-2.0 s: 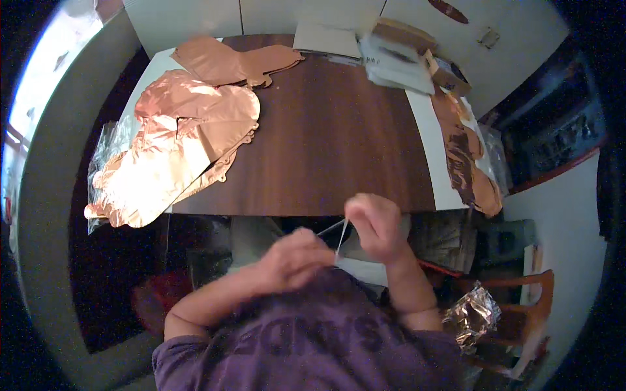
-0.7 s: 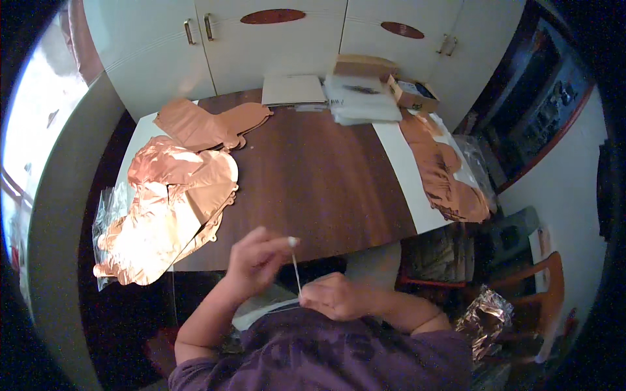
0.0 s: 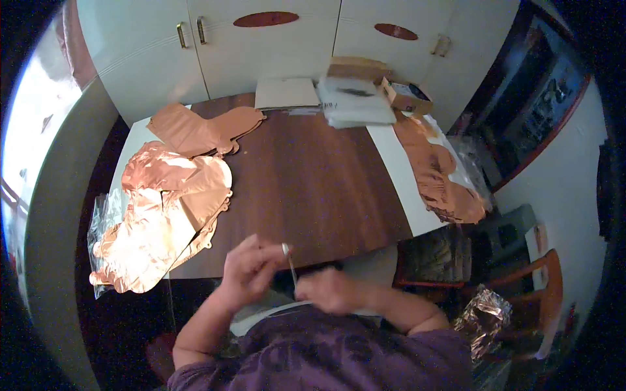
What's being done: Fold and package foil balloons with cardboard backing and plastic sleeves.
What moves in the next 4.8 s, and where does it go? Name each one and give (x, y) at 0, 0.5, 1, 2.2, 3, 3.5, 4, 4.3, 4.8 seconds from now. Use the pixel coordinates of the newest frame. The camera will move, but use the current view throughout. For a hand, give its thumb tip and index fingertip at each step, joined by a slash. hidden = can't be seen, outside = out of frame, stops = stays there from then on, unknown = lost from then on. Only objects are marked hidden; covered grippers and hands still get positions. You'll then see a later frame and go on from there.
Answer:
white ribbon strand: (287, 251) (293, 256) (296, 264) (307, 267) (299, 253) (302, 268) (306, 279) (310, 293) (308, 281)
left hand: (286, 273)/(296, 266) (288, 267)/(296, 259) (285, 270)/(294, 261) (292, 268)/(299, 260) (297, 267)/(302, 254) (303, 276)/(302, 273) (301, 285)/(305, 281) (303, 296)/(306, 296) (306, 284)/(307, 284)
right hand: (304, 283)/(308, 285) (300, 283)/(302, 285) (301, 281)/(304, 281) (302, 265)/(306, 265) (301, 260)/(308, 260) (324, 252)/(327, 246) (311, 286)/(304, 269) (315, 298)/(312, 284) (311, 284)/(308, 273)

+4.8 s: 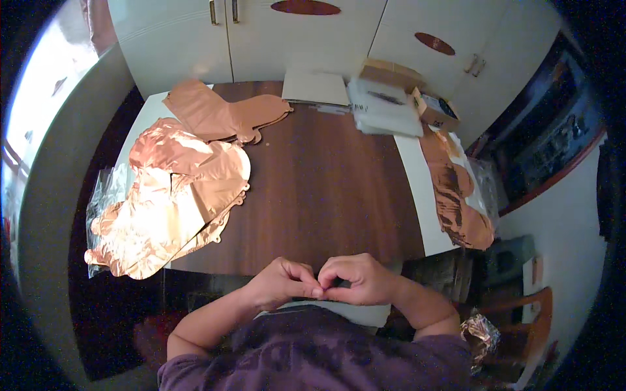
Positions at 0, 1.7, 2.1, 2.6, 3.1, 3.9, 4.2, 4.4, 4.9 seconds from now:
white ribbon strand: (322, 291) (348, 120) stops
white ribbon strand: hidden hidden (296, 323) (296, 305) (291, 295) (287, 289) (288, 281) (313, 295) (314, 285)
left hand: (319, 294)/(320, 293) (277, 311)/(277, 307) (280, 325)/(278, 322) (279, 306)/(278, 305) (287, 301)/(287, 297) (277, 277)/(283, 274) (291, 290)/(297, 285) (294, 295)/(302, 291) (297, 286)/(306, 282)
right hand: (326, 295)/(325, 284) (312, 311)/(313, 308) (312, 325)/(313, 319) (311, 306)/(312, 304) (297, 295)/(297, 296) (296, 319)/(295, 317) (306, 321)/(311, 320) (309, 303)/(312, 302) (308, 296)/(312, 295)

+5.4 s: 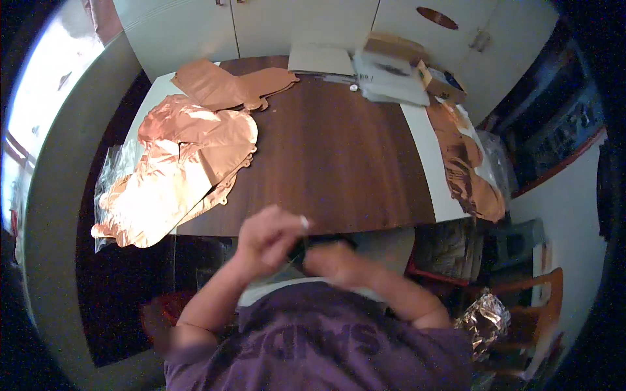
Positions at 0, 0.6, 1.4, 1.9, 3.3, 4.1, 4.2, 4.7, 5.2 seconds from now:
white ribbon strand: (304, 224) (297, 219) (326, 254) (320, 249) (307, 227) (316, 241) (310, 237) (318, 250) (319, 256)
left hand: (297, 236)/(304, 225) (296, 243)/(306, 232) (312, 256)/(321, 252) (310, 251)/(315, 247) (306, 241)/(313, 234) (310, 248)/(316, 243) (307, 245)/(314, 240) (313, 255)/(318, 251) (312, 255)/(317, 257)
right hand: (312, 265)/(316, 268) (328, 257)/(328, 259) (321, 250)/(324, 253) (320, 242)/(322, 244) (310, 252)/(314, 253) (313, 231)/(318, 231) (310, 241)/(311, 241) (317, 241)/(331, 241) (323, 265)/(318, 250)

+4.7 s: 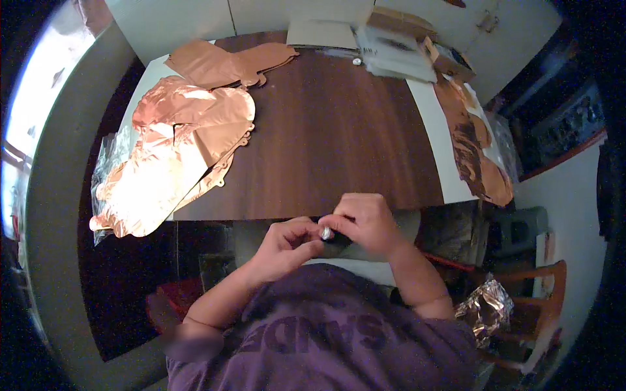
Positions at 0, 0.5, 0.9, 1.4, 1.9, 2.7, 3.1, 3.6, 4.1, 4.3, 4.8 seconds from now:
white ribbon strand: (326, 233) (327, 240) (329, 247) (343, 130) (348, 101) (354, 66) stops
white ribbon strand: hidden hidden hidden hidden hidden hidden hidden (293, 248) (303, 235) (309, 226) (339, 246)
left hand: (320, 238)/(326, 234) (319, 238)/(324, 241) (322, 250)/(326, 249) (306, 181)/(308, 161) (296, 198)/(299, 183) (280, 257)/(280, 253) (284, 267)/(283, 263) (277, 248)/(279, 245) (306, 251)/(308, 245) (296, 232)/(298, 228) (315, 258)/(324, 252)
right hand: (325, 223)/(340, 223) (331, 249)/(326, 233) (333, 255)/(330, 242) (348, 131)/(353, 127) (364, 68)/(364, 72) (337, 256)/(338, 250) (314, 263)/(317, 262) (305, 256)/(304, 254) (313, 241)/(305, 242) (324, 232)/(316, 244) (331, 231)/(333, 231)

